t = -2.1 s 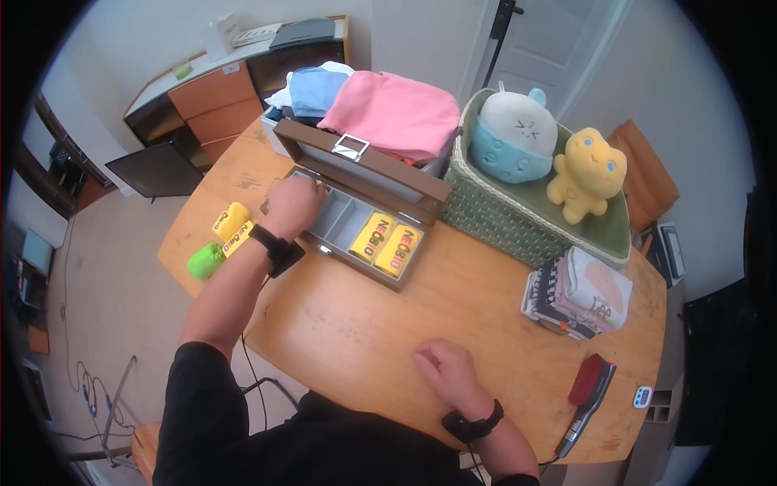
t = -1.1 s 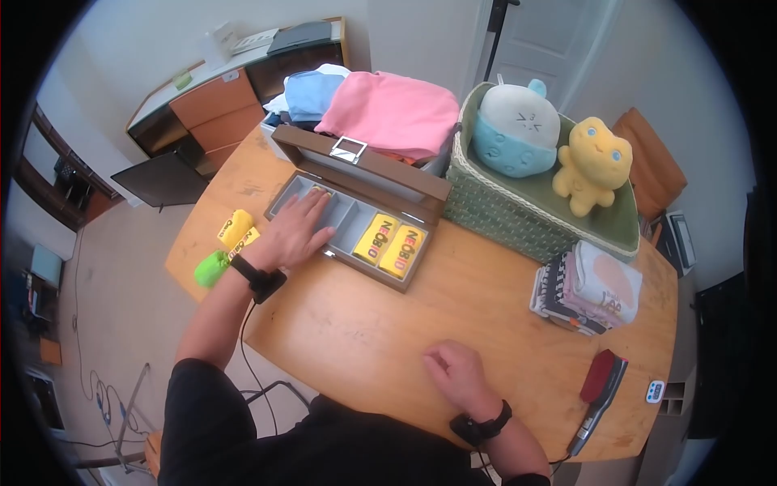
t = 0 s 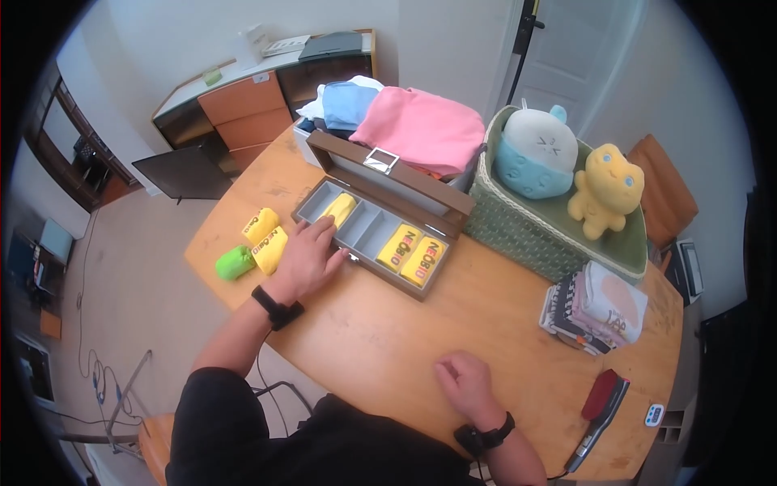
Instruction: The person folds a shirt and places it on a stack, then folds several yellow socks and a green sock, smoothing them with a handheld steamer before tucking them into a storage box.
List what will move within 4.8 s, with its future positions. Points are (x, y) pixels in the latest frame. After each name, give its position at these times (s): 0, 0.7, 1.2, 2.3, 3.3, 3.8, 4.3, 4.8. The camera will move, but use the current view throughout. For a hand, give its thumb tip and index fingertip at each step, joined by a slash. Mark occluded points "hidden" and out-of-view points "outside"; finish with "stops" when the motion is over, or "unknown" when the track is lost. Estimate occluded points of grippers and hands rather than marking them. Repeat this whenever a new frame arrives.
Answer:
yellow NEOBIO sock: (270, 249) (270, 249) (270, 249) (435, 359) stops
left hand: (344, 254)/(333, 228) (364, 237)/(345, 205) (324, 246)/(316, 226) (422, 329)/(422, 305) (347, 242)/(348, 210) (356, 246)/(350, 205) (351, 251)/(341, 215) (351, 245)/(347, 209)
right hand: (439, 366)/(442, 365) (437, 363)/(439, 363) (439, 364)/(442, 367) (445, 370)/(456, 341) stops

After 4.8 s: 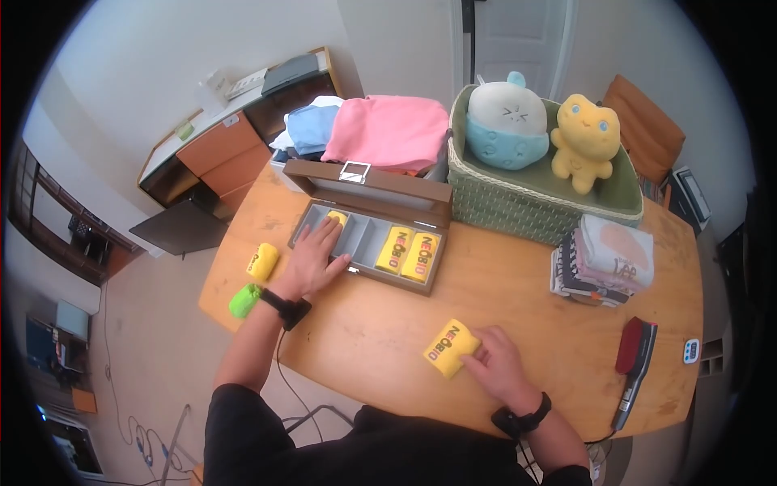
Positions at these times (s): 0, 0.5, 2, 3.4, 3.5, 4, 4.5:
yellow NEOBIO sock: (450, 347) (451, 348) (492, 329) (508, 334) (508, 335) (509, 344) (509, 347)
left hand: (348, 258)/(337, 226) (353, 261)/(335, 227) (465, 355)/(467, 349) (489, 331)/(484, 324) (486, 334)/(481, 328) (492, 349)/(494, 342) (473, 362)/(489, 343)
right hand: (465, 357)/(470, 333) (466, 357)/(472, 336) (513, 363)/(516, 361) (529, 329)/(531, 329) (534, 331)/(535, 333) (529, 335)/(528, 329) (574, 335)/(573, 323)

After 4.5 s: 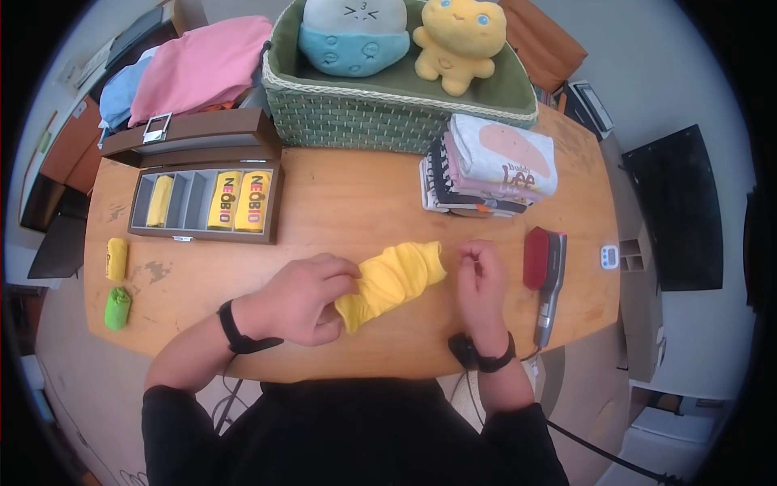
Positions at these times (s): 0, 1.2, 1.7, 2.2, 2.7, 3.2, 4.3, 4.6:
left hand: (340, 317)/(352, 292) (326, 326)/(327, 317) (335, 329)/(329, 323) (332, 329)/(325, 324) (337, 313)/(331, 283) (333, 311)/(321, 296) (329, 313)/(320, 307) (323, 314)/(315, 300)
right hand: (464, 258)/(460, 245) (382, 300)/(397, 293) (376, 299)/(388, 292) (439, 262)/(446, 260) (432, 256)/(430, 228) (430, 262)/(438, 247) (429, 263)/(438, 252) (429, 263)/(437, 254)

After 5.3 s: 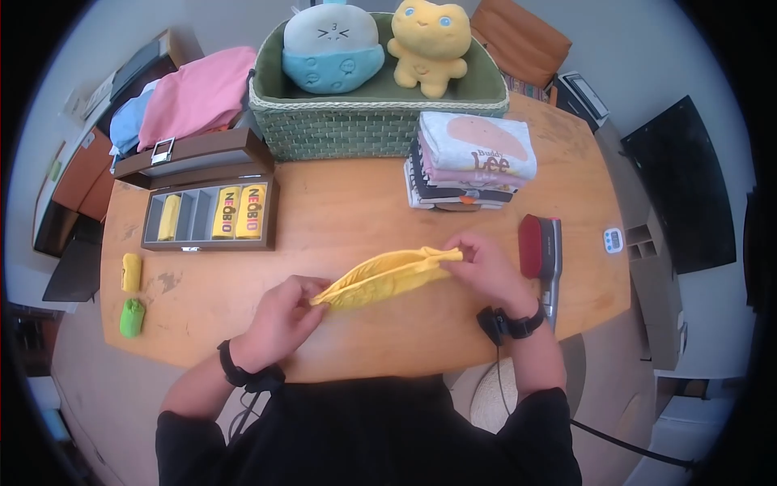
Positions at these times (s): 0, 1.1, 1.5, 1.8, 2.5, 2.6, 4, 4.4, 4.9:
yellow NEOBIO sock: (382, 277) (394, 283) (394, 281) (394, 282) (395, 268) (390, 265) (389, 267) (391, 264) (403, 261)
left hand: (323, 309)/(314, 301) (358, 316)/(367, 305) (356, 318)/(367, 303) (356, 318)/(369, 303) (396, 324)/(410, 299) (409, 326)/(425, 291) (410, 346)/(431, 290) stops
right hand: (444, 271)/(443, 262) (440, 271)/(451, 267) (446, 266)/(451, 258) (450, 272)/(452, 265) (444, 276)/(446, 264) (446, 273)/(447, 263) (440, 265)/(440, 264) (451, 256)/(450, 257) (461, 248)/(462, 250)

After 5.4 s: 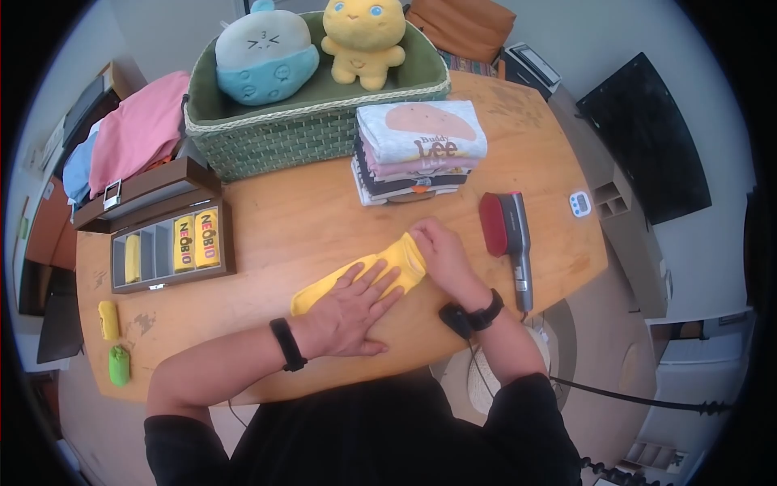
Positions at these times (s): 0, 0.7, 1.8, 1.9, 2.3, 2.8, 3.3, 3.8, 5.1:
yellow NEOBIO sock: (363, 262) (362, 263) (366, 261) (361, 266) (360, 263) (353, 288) (346, 292) (345, 294) (354, 288)
grey and red handheld steamer: (512, 242) (512, 242) (512, 242) (512, 242) (513, 237) (407, 289) (423, 280) (427, 271) (328, 335)
right hand: (413, 234)/(414, 233) (409, 256)/(417, 256) (505, 253)/(518, 243) (523, 260)/(541, 250) (512, 274)/(523, 265) (446, 332)/(447, 301) (450, 331)/(457, 297) (456, 325)/(464, 291) (380, 366)/(372, 338)

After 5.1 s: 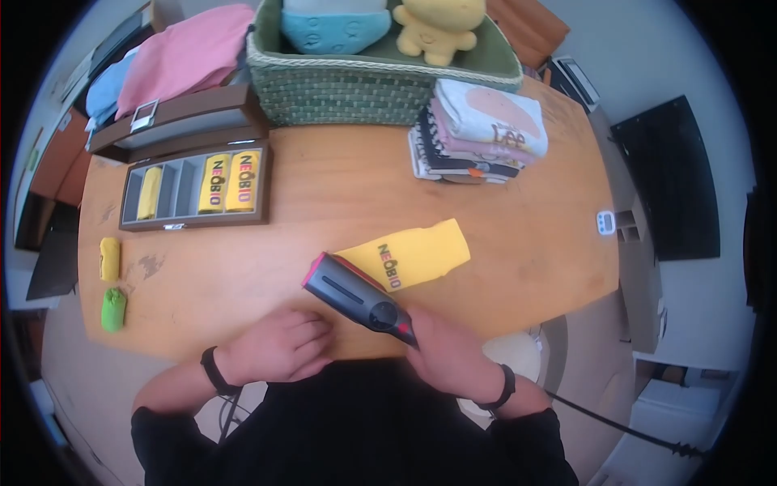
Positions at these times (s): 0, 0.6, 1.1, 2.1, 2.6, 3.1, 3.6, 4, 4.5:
yellow NEOBIO sock: (398, 259) (394, 262) (425, 247) (408, 260) (411, 261) (406, 260) (396, 263) (413, 238) (424, 250)
grey and red handheld steamer: (368, 304) (471, 255) (414, 278) (492, 257) (549, 236) stops
left hand: (323, 362)/(332, 335) (337, 321)/(342, 305) (349, 299)/(359, 289) (354, 301)/(358, 292) (360, 276)/(358, 263) (353, 273)/(347, 248) (348, 275)/(344, 255) (354, 285)/(356, 271) (367, 305)/(372, 297)
right hand: (412, 345)/(409, 314) (487, 309)/(496, 280) (448, 328)/(451, 296) (495, 311)/(507, 287) (543, 272)/(546, 259) (515, 264)/(522, 244) (455, 239)/(444, 222) (478, 232)/(485, 222) (484, 236)/(487, 229)

